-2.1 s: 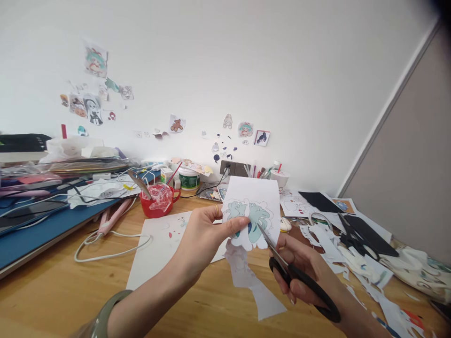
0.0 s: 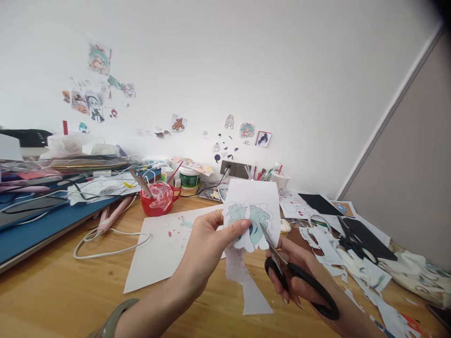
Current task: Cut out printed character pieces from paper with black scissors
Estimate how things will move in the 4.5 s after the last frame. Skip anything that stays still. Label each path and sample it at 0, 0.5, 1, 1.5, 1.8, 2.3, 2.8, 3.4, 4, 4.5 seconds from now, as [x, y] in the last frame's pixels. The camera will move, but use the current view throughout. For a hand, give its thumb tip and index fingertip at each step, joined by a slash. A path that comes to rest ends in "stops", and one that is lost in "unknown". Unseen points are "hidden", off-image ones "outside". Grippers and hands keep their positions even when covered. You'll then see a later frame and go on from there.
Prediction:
paper sheet with teal character print: [251, 221] [246, 223] [245, 227] [244, 230] [243, 230] [243, 231] [243, 232] [253, 231] stops
left hand: [248, 220]/[250, 225] [248, 226]/[249, 227] [251, 229]/[253, 229] [251, 231]/[253, 230] [251, 234]/[254, 231] [252, 233]/[253, 234] [235, 192]/[218, 168] [267, 231]/[270, 224] [267, 230]/[270, 226] [268, 231]/[269, 228]
right hand: [282, 282]/[272, 265] [292, 273]/[274, 258] [283, 269]/[273, 257] [292, 273]/[275, 255] [291, 274]/[274, 255] [290, 274]/[273, 254] [281, 273]/[274, 254] [283, 267]/[280, 252] [277, 273]/[280, 253] [284, 271]/[280, 252]

